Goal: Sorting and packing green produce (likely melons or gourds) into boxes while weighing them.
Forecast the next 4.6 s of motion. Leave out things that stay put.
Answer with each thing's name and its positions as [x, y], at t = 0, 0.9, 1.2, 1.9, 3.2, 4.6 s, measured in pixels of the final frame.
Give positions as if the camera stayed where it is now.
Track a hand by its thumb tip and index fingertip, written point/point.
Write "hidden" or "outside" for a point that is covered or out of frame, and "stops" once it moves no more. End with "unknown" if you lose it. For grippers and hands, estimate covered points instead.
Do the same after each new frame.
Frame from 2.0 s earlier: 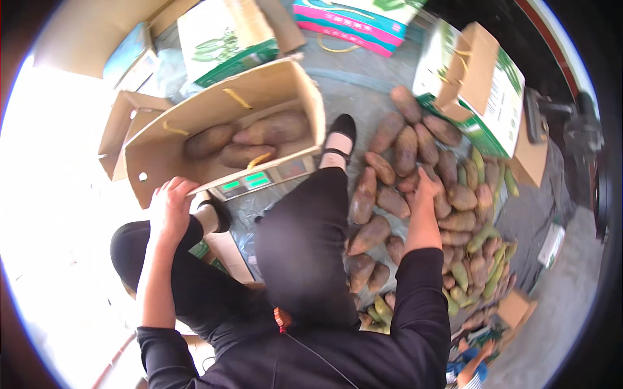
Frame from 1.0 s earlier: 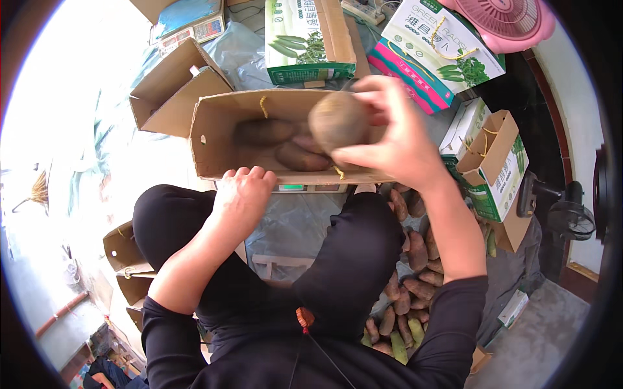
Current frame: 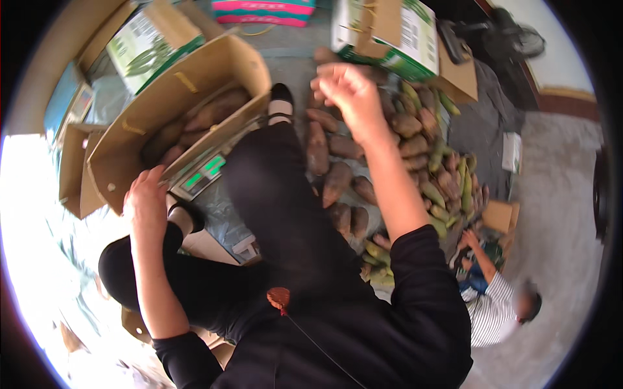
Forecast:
green radish: hidden [401, 266] [405, 270] [380, 272] [367, 123] hidden
left hand: [162, 187]/[160, 168] [148, 184]/[145, 160] [136, 191]/[134, 165] [143, 216]/[131, 190] [167, 215]/[149, 191] [147, 204]/[137, 181]
right hand: [322, 86]/[318, 75] [360, 256]/[360, 254] [377, 265]/[380, 261] [379, 265]/[390, 252] [388, 154]/[383, 129] [381, 232]/[384, 225]

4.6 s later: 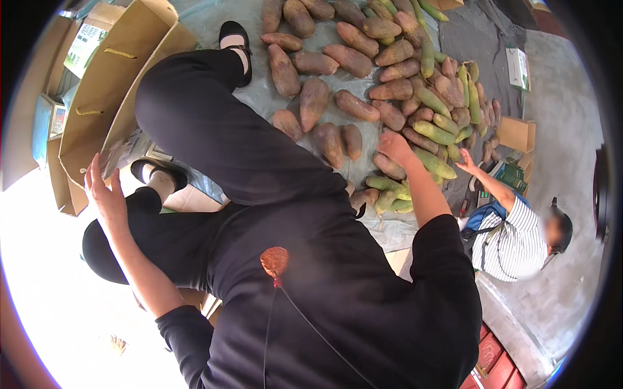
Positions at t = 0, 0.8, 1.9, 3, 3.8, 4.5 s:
green radish with long root: [387, 185] [388, 186] outside [137, 78] stops
left hand: [110, 174]/[95, 156] [116, 176]/[97, 158] [125, 176]/[103, 157] [114, 177]/[96, 156] [99, 171]/[86, 158] [96, 176]/[84, 163]
right hand: [377, 148]/[380, 139] [383, 196]/[384, 190] outside [311, 13]/[309, 7] [376, 184]/[377, 183] [442, 166]/[442, 171]

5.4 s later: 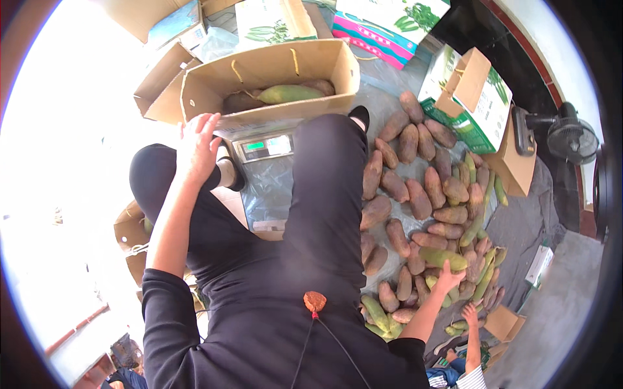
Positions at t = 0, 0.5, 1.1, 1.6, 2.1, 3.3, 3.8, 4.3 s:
green radish: [443, 259] [394, 85] [253, 98] stops
green radish: [437, 289] [437, 289] [437, 289] [437, 289] [437, 289] [436, 287] [442, 195] [325, 69]
left hand: [215, 140]/[215, 116] [220, 140]/[219, 118] [220, 135]/[220, 114] [213, 129]/[216, 109] [206, 126]/[210, 105] [218, 134]/[221, 114] [224, 140]/[226, 118] [228, 144]/[229, 120]
right hand: [447, 260]/[461, 260] [408, 93]/[422, 72] [406, 142]/[407, 135] [375, 251]/[376, 249] [421, 273]/[418, 272] [437, 284]/[430, 277] [437, 222]/[432, 214] [376, 77]/[369, 83]

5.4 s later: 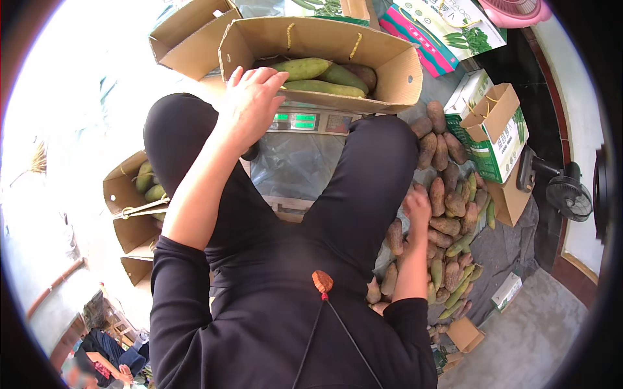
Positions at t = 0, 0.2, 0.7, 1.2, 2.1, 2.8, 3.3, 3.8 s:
open cardboard box of radishes: [137, 272] [137, 272] [137, 272] [137, 272] [137, 272] [167, 276] [192, 299] [176, 317]
open cardboard box of radishes: [139, 233] [139, 233] [139, 233] [166, 232] [168, 236] [176, 228] stops
left hand: [278, 97]/[287, 73] [280, 95]/[287, 72] [181, 114]/[175, 101] [147, 227]/[131, 222] [188, 217]/[191, 215] [187, 284]/[191, 286] [215, 313]/[216, 314] [153, 262]/[152, 269]
right hand: [410, 197]/[410, 192] [388, 219]/[386, 215] [418, 194]/[418, 187] [488, 134]/[485, 126] [432, 57]/[428, 51] [441, 61]/[439, 54] stops

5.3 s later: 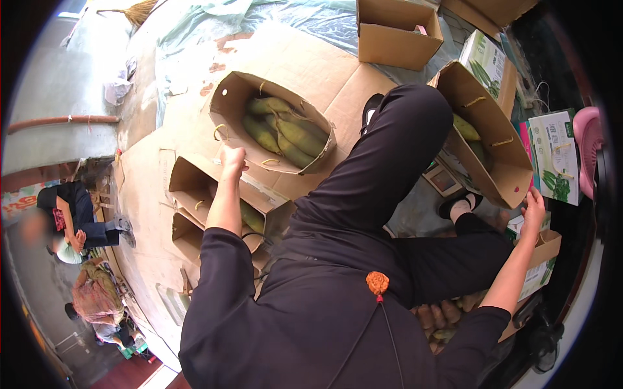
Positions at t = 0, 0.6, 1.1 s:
open cardboard box of green radishes: [273, 124] [260, 155] [230, 126]
left hand: [241, 151]/[242, 150] [245, 121]/[232, 111] [439, 86]/[422, 83]
right hand: [531, 191]/[533, 187] [527, 190]/[532, 187] [513, 189]/[513, 193]

